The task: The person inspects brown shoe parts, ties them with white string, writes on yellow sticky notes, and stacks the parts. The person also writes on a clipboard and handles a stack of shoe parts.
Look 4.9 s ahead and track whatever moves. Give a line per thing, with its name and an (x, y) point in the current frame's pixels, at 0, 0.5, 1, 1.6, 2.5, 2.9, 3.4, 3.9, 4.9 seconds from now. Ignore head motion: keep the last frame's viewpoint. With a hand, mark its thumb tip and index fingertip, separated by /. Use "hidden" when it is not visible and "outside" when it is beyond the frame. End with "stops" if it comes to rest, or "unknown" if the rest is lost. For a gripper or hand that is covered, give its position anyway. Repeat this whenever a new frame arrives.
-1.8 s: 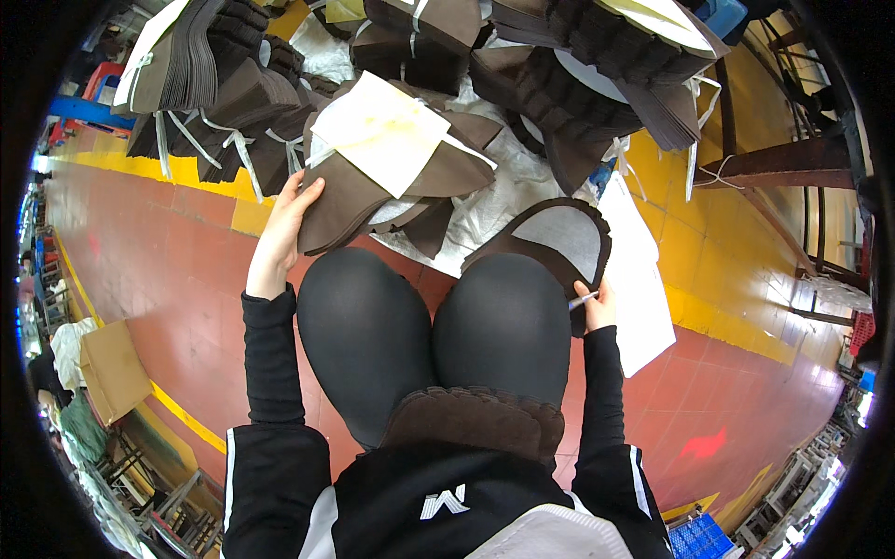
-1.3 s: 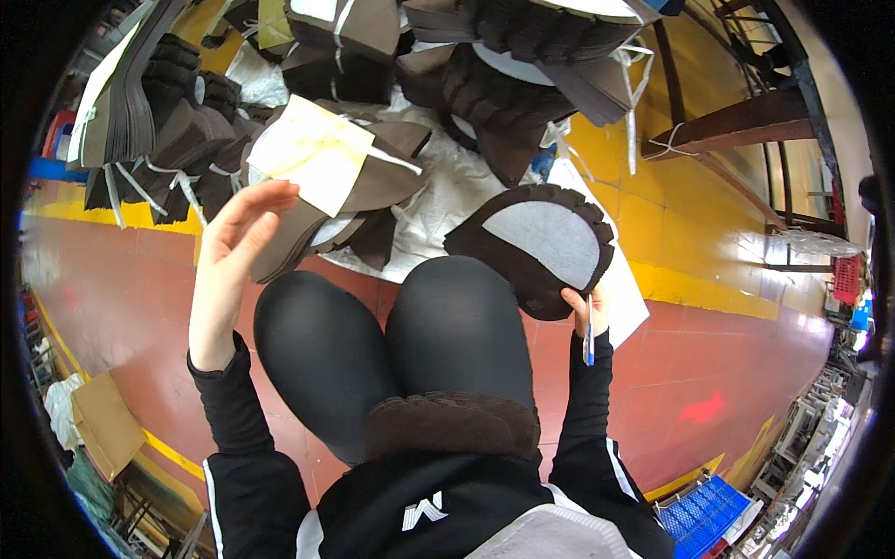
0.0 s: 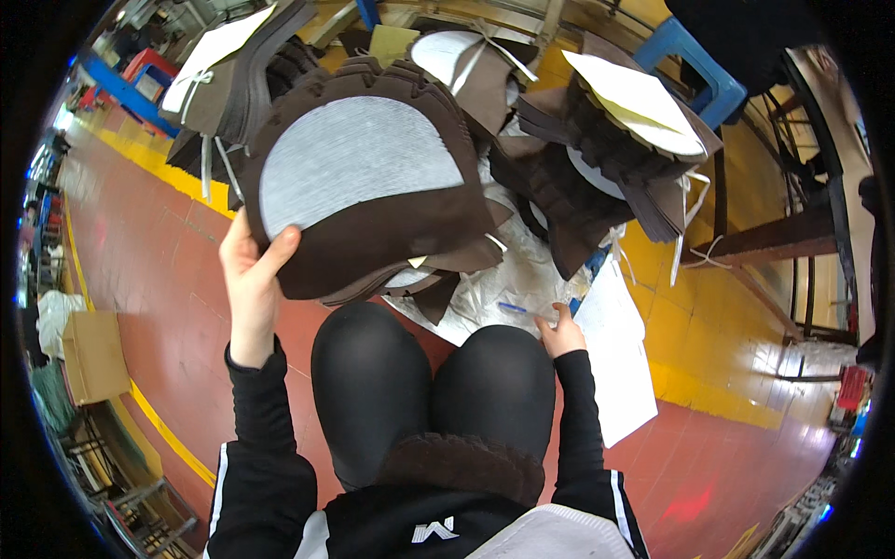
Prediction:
stack of brown shoe parts: (366, 189) (411, 219) (426, 217) (397, 227) (426, 213) hidden hidden hidden hidden
bundle of brown shoe parts: (366, 53) (366, 53) (377, 61) (425, 57) (479, 22) (436, 246) (473, 243) (529, 284) (532, 279)
yellow sticky note: (393, 45) (393, 45) (385, 46) (428, 46) (540, 46) (486, 301) (473, 299) (536, 311) (548, 318)
white string: hidden (369, 57) hidden hidden (464, 13) (546, 327) (443, 303) (542, 319) (567, 322)
blue and white pen: (520, 310) (487, 317) hidden hidden hidden hidden hidden hidden hidden
left hand: (292, 230)/(276, 186) (369, 211)/(371, 203) (396, 205)/(378, 193) (398, 213)/(380, 210) (371, 208)/(365, 184) (306, 242)/(319, 202) (402, 309)/(421, 260) (465, 335)/(457, 261) (480, 346)/(477, 257)
right hand: (539, 318)/(556, 307) (515, 234)/(507, 216) (384, 91)/(383, 89) (388, 64)/(385, 57) (536, 2)/outside (537, 275)/(535, 240) (527, 367)/(588, 291) (570, 334)/(583, 300) (635, 310)/(639, 311)

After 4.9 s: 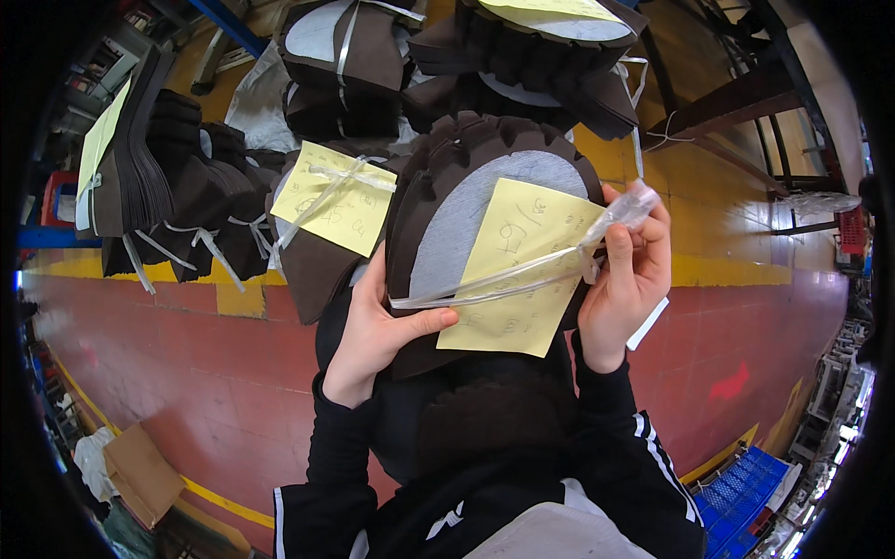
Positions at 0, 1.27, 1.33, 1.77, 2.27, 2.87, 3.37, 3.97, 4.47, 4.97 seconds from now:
bundle of brown shoe parts: (482, 238) (504, 260) (513, 257) (473, 272) (511, 267) (473, 282) (475, 278) (490, 284) (496, 295) (500, 293)
yellow sticky note: (517, 268) (503, 320) (503, 332) (482, 301) (527, 312) (511, 300) (510, 275) (525, 280) (610, 270) (604, 288)
white string: (538, 268) (633, 223) (645, 205) (639, 269) (671, 313) (480, 240) (609, 187) (581, 232) stops
left hand: (460, 320)/(423, 227) (474, 353)/(452, 252) (478, 359)/(458, 258) (465, 329)/(441, 247) (481, 359)/(461, 263) (468, 333)/(450, 254) (466, 330)/(448, 247) (472, 339)/(442, 254) (463, 340)/(434, 265) (462, 349)/(426, 264)

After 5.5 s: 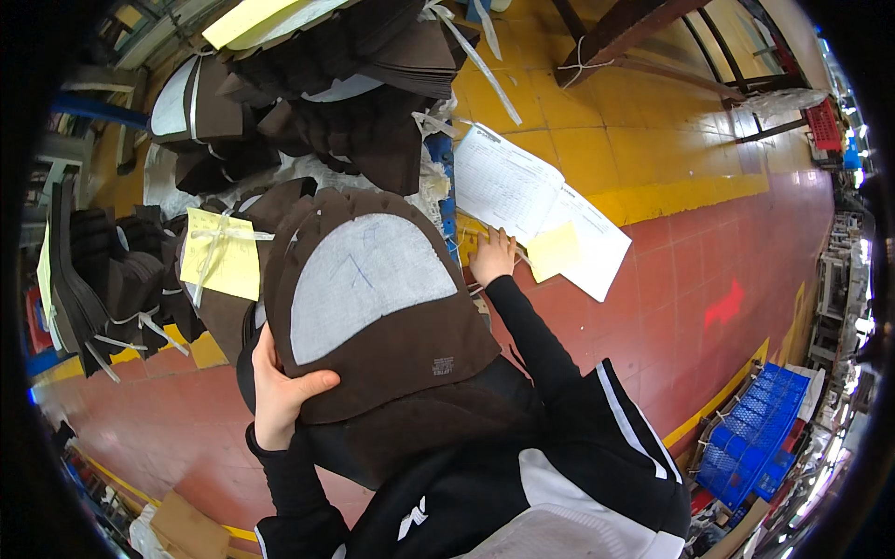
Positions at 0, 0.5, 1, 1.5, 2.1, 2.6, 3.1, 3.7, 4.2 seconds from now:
stack of brown shoe parts: hidden hidden hidden hidden hidden hidden hidden (333, 320) (333, 339)
bundle of brown shoe parts: (375, 300) (310, 340) (326, 295) (329, 362) (359, 299) (380, 279) (353, 314) (387, 409) (184, 424)
left hand: (342, 379)/(299, 302) (265, 391)/(214, 350) (311, 384)/(235, 285) (335, 414)/(187, 305) (319, 387)/(263, 297) (339, 386)/(285, 287) (339, 386)/(260, 294) (345, 454)/(315, 416) (175, 382)/(160, 344)
right hand: (467, 252)/(480, 229) (407, 369)/(394, 261) (387, 356)/(390, 263) (378, 369)/(385, 245) (421, 343)/(422, 263) (445, 312)/(447, 240) (402, 327)/(413, 215) (425, 341)/(415, 200) (415, 292)/(408, 233)

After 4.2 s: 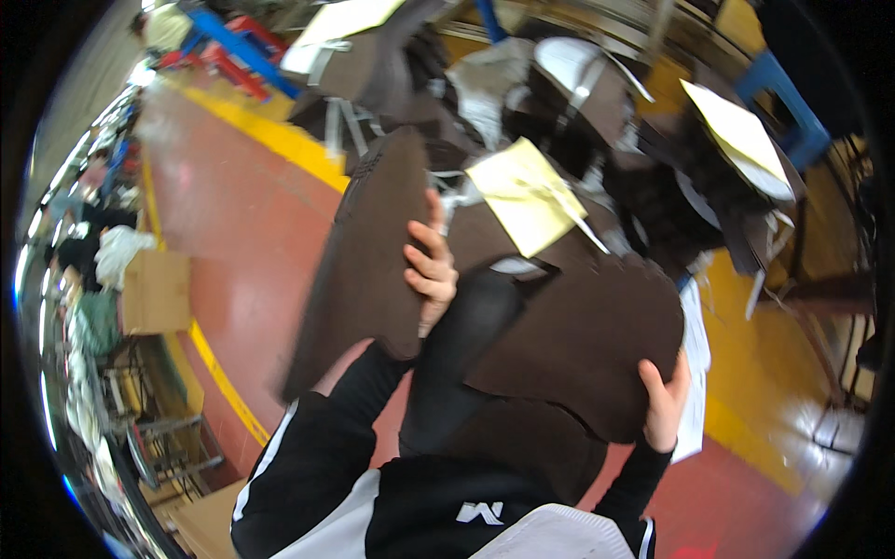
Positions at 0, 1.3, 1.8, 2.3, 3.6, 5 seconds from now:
stack of brown shoe parts: (587, 342) (671, 295) (635, 321) (621, 320) (624, 312) (629, 375)
bundle of brown shoe parts: (364, 259) (502, 263) stops
thin stack of brown shoe parts: hidden hidden hidden hidden (662, 262) (820, 404)
left hand: (395, 226)/(427, 192) (603, 271)/(615, 218) (571, 277)/(588, 249) (553, 294)/(577, 244) (549, 308)/(564, 272) (622, 390)/(628, 343)
right hand: (642, 362)/(661, 324) (663, 359)/(710, 309) (682, 376)/(686, 337) (654, 376)/(679, 336) (662, 365)/(665, 349) unknown

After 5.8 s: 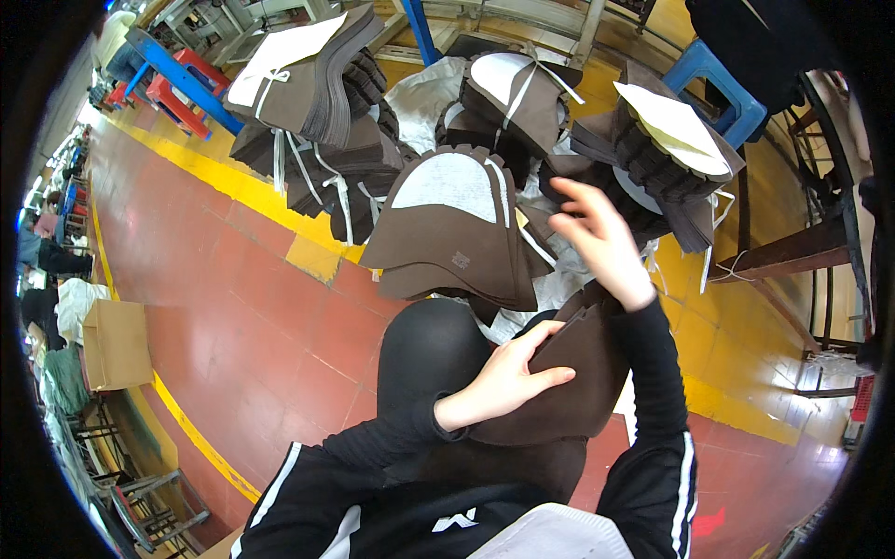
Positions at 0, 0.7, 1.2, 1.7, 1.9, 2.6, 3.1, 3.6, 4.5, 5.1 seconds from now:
stack of brown shoe parts: (566, 377) (579, 382) (561, 349) (570, 340) (571, 339) (567, 340) (584, 330) (575, 336) (580, 344) (562, 350)
few loose brown shoe parts: hidden hidden hidden (513, 450) (510, 448) (507, 453) (539, 430) (566, 343) (563, 347) (545, 354)
left hand: (570, 375)/(566, 336) (529, 375)/(544, 321) (546, 326)/(541, 285) (550, 311)/(545, 280) (547, 310)/(541, 278) (544, 310)/(532, 274) (546, 321)/(542, 276) (519, 277)/(536, 279) (538, 331)/(533, 282) (535, 322)/(523, 280)
right hand: (565, 225)/(563, 191) (607, 391)/(630, 354) (611, 372)/(639, 337) (567, 475)/(576, 462) (549, 482)/(566, 481) (526, 500)/(534, 488) (586, 471)/(579, 446) (598, 385)/(617, 356) (618, 374)/(666, 340) (525, 505)/(525, 487)

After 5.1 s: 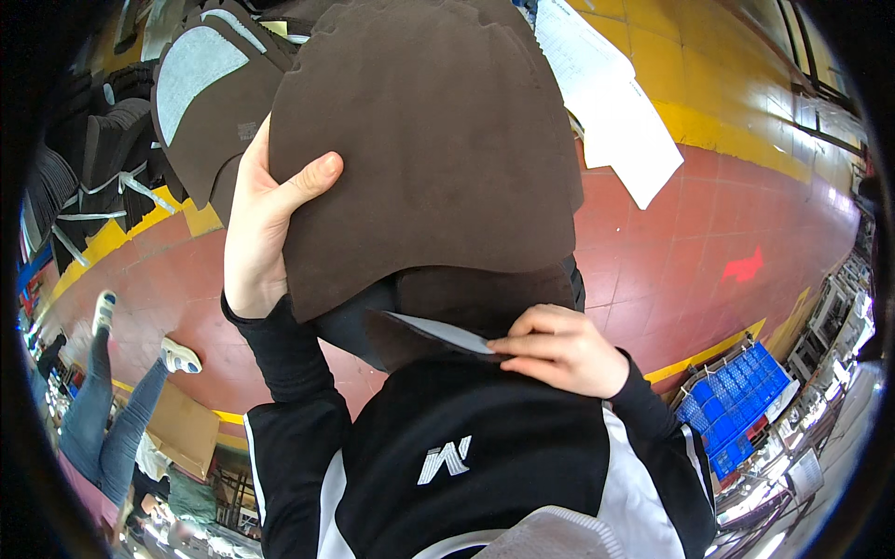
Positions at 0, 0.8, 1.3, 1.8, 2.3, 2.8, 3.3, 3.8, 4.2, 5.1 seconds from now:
stack of brown shoe parts: (427, 154) (381, 121) (372, 104) (403, 281) (354, 292) (211, 146) (472, 251) (495, 298) (503, 204) (197, 50)
single brown shoe part: hidden (461, 309) (741, 188) outside (241, 18) (226, 93) (226, 93) (226, 93) (226, 93) hidden
single brown shoe part: (434, 335) (381, 128) (376, 112) hidden hidden hidden hidden hidden hidden hidden
left hand: (338, 156)/(316, 101) (269, 137)/(258, 104) (306, 146)/(280, 93) (314, 327)/(311, 222) (279, 349)/(254, 251) (227, 287)/(168, 222) (412, 253)/(321, 185) (411, 289)/(420, 244) (368, 351)/(415, 253) (332, 265)/(310, 130)
right hand: (512, 368)/(501, 344) (547, 309)/(561, 282) (774, 291)/(802, 279) unknown

